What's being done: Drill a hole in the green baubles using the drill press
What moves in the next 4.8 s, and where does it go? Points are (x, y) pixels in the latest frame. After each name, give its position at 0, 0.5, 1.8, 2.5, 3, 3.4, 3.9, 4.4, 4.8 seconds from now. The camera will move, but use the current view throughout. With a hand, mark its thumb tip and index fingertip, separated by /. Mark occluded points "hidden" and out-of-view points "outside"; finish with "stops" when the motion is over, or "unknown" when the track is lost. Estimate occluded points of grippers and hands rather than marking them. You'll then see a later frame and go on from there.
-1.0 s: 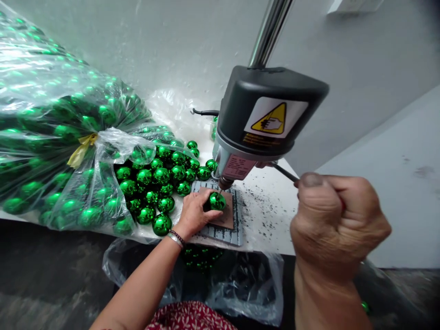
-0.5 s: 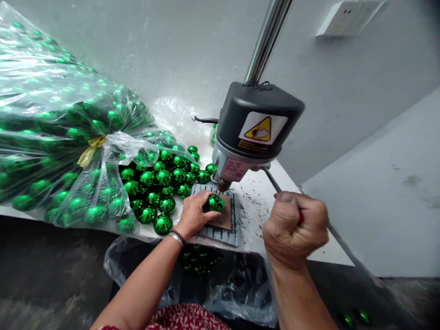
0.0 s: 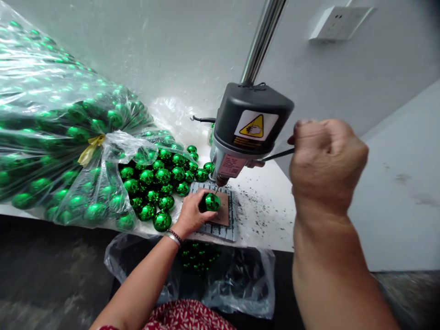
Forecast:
drill press lever with red knob: (292, 151) (291, 151) (291, 156) (293, 158) (293, 158) (294, 157) (293, 158) (294, 150) (288, 139)
shiny green bauble: (211, 204) (209, 229) hidden hidden hidden hidden hidden hidden hidden
shiny green bauble: (162, 220) (162, 220) (183, 210) (205, 201) (209, 200) (205, 196) (210, 198) (206, 196) (206, 196)
left hand: (215, 213)/(211, 196) (212, 242)/(208, 217) (182, 214)/(179, 199) (209, 202)/(205, 192) (211, 208)/(211, 189) (210, 198)/(205, 187) (212, 207)/(211, 187) (211, 201)/(206, 188) (213, 201)/(207, 186)
right hand: (306, 120)/(292, 140) (308, 122)/(290, 139) (313, 129)/(296, 148) (321, 130)/(306, 149) (307, 129)/(314, 150) (307, 131)/(317, 151) (310, 132)/(315, 150) (312, 118)/(318, 140) (306, 100)/(316, 120)

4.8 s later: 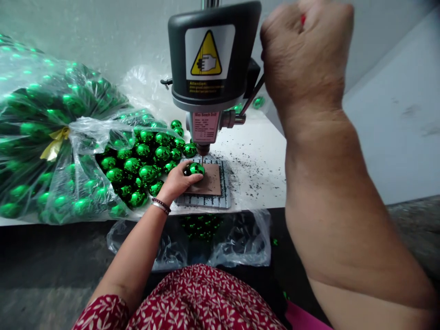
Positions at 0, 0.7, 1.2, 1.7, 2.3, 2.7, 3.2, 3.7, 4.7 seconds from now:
drill press lever with red knob: (263, 80) (264, 78) (265, 93) (255, 122) (251, 131) (247, 138) (265, 89) stops
shiny green bauble: (195, 171) (203, 174) (203, 175) (203, 175) (202, 175) (203, 174) (201, 183) hidden hidden
shiny green bauble: (156, 188) (156, 188) (156, 188) (156, 188) (156, 188) (156, 188) (156, 188) (156, 188) (172, 187)
left hand: (202, 175)/(195, 162) (207, 183)/(203, 162) (209, 181)/(203, 165) (208, 181)/(204, 168) (208, 181)/(204, 168) (208, 182)/(203, 166) (206, 193)/(200, 173) (194, 226)/(192, 203) (175, 181)/(176, 177)
right hand: (279, 10)/(293, 37) (279, 9)/(296, 36) (283, 39)/(282, 73) (262, 103)/(269, 117) (259, 127)/(263, 137) (251, 147)/(255, 155) (279, 14)/(280, 63) (284, 36)/(288, 63) (276, 36)/(290, 63)

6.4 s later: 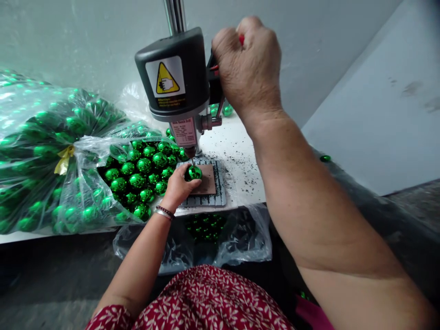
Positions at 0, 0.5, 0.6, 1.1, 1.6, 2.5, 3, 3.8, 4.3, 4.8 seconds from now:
drill press lever with red knob: (223, 97) (224, 96) (224, 96) (226, 102) (223, 123) (221, 138) (226, 94) (227, 93) (225, 94) (223, 98)
shiny green bauble: (194, 174) (195, 176) (197, 177) (197, 176) (198, 176) (197, 176) (193, 187) hidden hidden hidden
shiny green bauble: (162, 187) (162, 187) (162, 187) (162, 187) (162, 187) (162, 187) (162, 187) (164, 189) (173, 180) (188, 175)
left hand: (199, 180)/(193, 165) (201, 181)/(193, 165) (202, 183)/(195, 166) (203, 182)/(195, 165) (203, 182)/(194, 166) (204, 183)/(196, 166) (202, 196)/(195, 176) (165, 196)/(166, 179) (172, 180)/(172, 178) (193, 176)/(190, 169)
right hand: (223, 27)/(225, 55) (224, 34)/(239, 59) (224, 34)/(239, 58) (223, 61)/(237, 80) (226, 113)/(230, 120) (223, 149)/(228, 151) (224, 47)/(234, 68) (229, 47)/(237, 69) (226, 43)/(239, 65) (222, 41)/(237, 63)

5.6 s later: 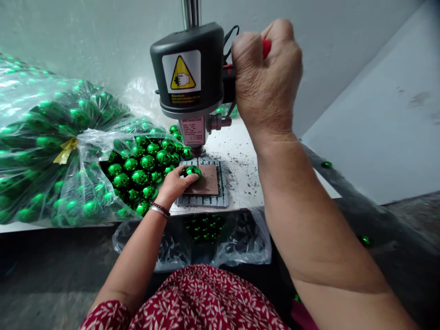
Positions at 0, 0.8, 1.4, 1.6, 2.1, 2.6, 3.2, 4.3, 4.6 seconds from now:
drill press lever with red knob: (235, 101) (239, 100) (233, 126) (234, 131) (234, 137) (240, 108) (240, 97) stops
shiny green bauble: (143, 209) (143, 209) (143, 209) (143, 209) (143, 209) (143, 209) hidden (180, 195) (181, 187)
left hand: (197, 175)/(193, 169) (206, 181)/(199, 165) (206, 182)/(199, 165) (206, 183)/(200, 166) (207, 182)/(199, 166) (206, 183)/(200, 168) (166, 208)/(163, 194) (187, 199)/(175, 186) (187, 191)/(181, 176)
right hand: (244, 32)/(257, 57) (243, 56)/(253, 78) (242, 121)/(245, 125) (239, 126)/(244, 132) (237, 140)/(244, 142) (242, 84)/(249, 98) (250, 56)/(256, 78) (246, 53)/(254, 74) (245, 50)/(256, 74)

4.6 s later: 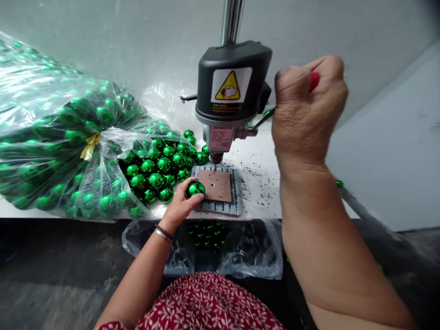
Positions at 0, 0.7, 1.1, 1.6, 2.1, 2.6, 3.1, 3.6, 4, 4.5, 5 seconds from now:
drill press lever with red knob: (276, 109) (268, 108) (268, 110) (267, 109) (270, 107) (275, 121) (271, 135) (271, 140) (272, 132) stops
shiny green bauble: (196, 191) (206, 182) (202, 178) (208, 177) (215, 180) stops
left hand: (202, 195)/(196, 180) (209, 189)/(208, 171) (207, 179)/(199, 170) (213, 185)/(207, 169) (219, 185)/(213, 169) (220, 187)/(214, 171) (219, 187)/(212, 170) (220, 187)/(213, 170) (221, 187)/(211, 176) (217, 195)/(209, 167) (219, 191)/(217, 174)
right hand: (289, 67)/(298, 90) (287, 42)/(297, 68) (291, 41)/(293, 69) (288, 40)/(283, 65) (288, 42)/(302, 71) (290, 88)/(294, 105) (280, 127)/(282, 134) (276, 139)/(275, 145) (284, 117)/(286, 129) stops

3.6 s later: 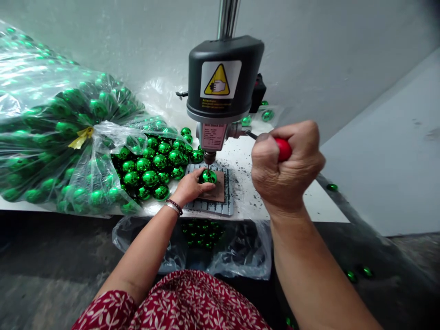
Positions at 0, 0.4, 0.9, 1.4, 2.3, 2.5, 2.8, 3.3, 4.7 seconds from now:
drill press lever with red knob: (260, 139) (261, 131) (261, 130) (262, 131) (262, 105) (261, 107) (258, 107) (260, 109) (258, 142)
left hand: (213, 186)/(207, 168) (214, 186)/(205, 174) (210, 193)/(203, 165) (211, 190)/(211, 172) (212, 183)/(207, 169) (210, 179)/(204, 169) (207, 173)/(202, 168) (212, 185)/(205, 169) (213, 186)/(207, 170)
right hand: (265, 138)/(264, 144) (273, 115)/(276, 128) (270, 117)/(273, 128) (271, 116)/(274, 127) (278, 46)/(291, 67) (279, 44)/(295, 64) (282, 37)/(274, 60) (279, 38)/(294, 61) (259, 144)/(262, 149)

